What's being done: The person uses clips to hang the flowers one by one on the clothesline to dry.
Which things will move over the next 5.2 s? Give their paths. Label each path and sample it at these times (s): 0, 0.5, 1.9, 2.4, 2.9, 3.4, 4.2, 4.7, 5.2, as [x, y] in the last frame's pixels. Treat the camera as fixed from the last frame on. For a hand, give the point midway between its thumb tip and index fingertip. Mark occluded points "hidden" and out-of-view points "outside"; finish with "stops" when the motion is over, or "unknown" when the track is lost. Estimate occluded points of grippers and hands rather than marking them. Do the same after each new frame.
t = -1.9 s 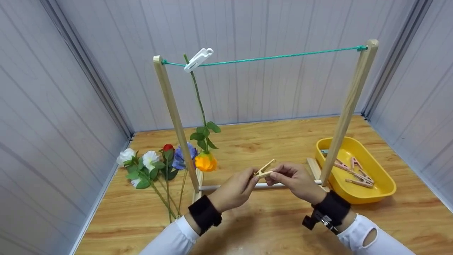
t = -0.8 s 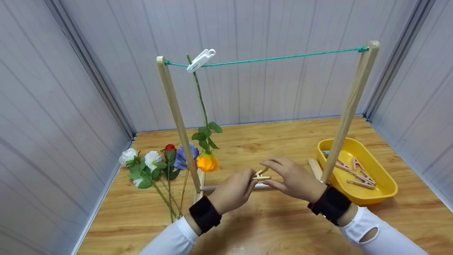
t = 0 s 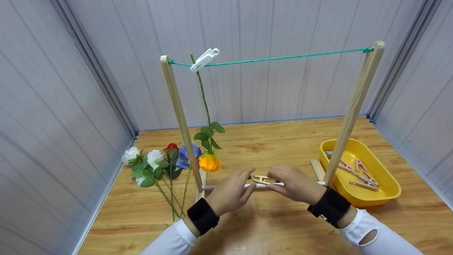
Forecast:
pale yellow clothespin: [262, 180] [266, 182] [270, 186] stops
blue-purple artificial flower: [189, 163] [189, 163] [189, 163] [188, 162] [188, 161] [184, 159] [172, 147] [173, 153] [178, 167]
left hand: [253, 176] [236, 171] [184, 176] [186, 180] [183, 181] [185, 179] [173, 163] [175, 161] [168, 155]
right hand: [266, 182] [268, 184] [271, 189] stops

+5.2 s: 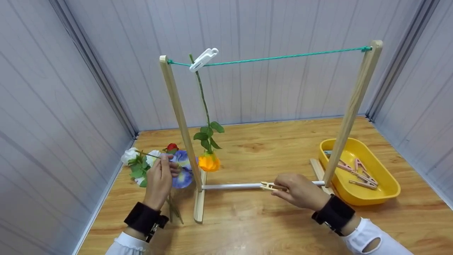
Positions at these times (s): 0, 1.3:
pale yellow clothespin: [270, 186] [270, 147]
blue-purple artificial flower: [178, 167] [204, 188]
left hand: [168, 155] [195, 149]
right hand: [272, 190] [276, 152]

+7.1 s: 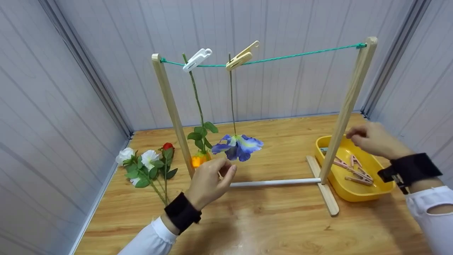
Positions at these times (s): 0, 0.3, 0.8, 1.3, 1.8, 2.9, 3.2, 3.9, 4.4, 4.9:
pink clothespin: [341, 163] [341, 163] [343, 160] [345, 156] [347, 152] [308, 162] [286, 169] [265, 170] [262, 167] [261, 175]
left hand: [232, 169] [235, 177] [237, 186] [238, 185] [239, 175] [249, 170] [260, 174] [263, 172] [255, 172] [254, 175]
right hand: [346, 136] [332, 149] [321, 154] [323, 157] [339, 148] [319, 162] [296, 170] [276, 174] [267, 166] [261, 172]

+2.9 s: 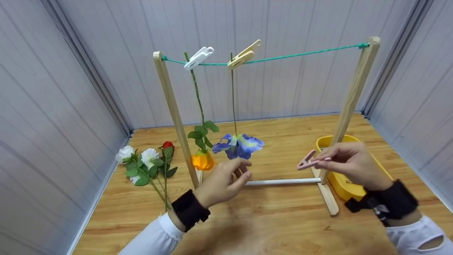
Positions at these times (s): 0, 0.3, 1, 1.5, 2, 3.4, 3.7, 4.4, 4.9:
pink clothespin: [309, 162] [286, 169] [266, 170] [262, 167] [261, 174] [270, 176] [270, 178] [269, 183] [270, 185]
left hand: [250, 169] [261, 173] [263, 172] [256, 171] [255, 175] [197, 175] [182, 176] [167, 183] [165, 182]
right hand: [319, 162] [296, 170] [277, 173] [268, 165] [261, 171] [273, 177] [272, 180] [272, 185] [273, 187]

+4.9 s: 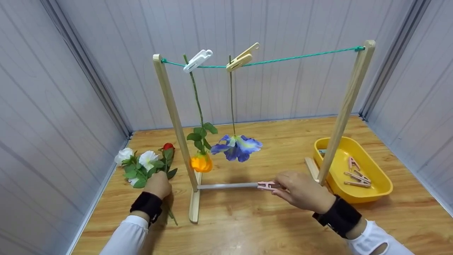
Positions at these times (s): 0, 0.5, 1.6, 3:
pink clothespin: [268, 186] [268, 187] [268, 187] [278, 156]
red artificial rose: [166, 164] [169, 162] [178, 151] [194, 183]
left hand: [164, 184] [164, 177] [167, 152] [189, 146]
right hand: [272, 189] [272, 189] [272, 190] [284, 160]

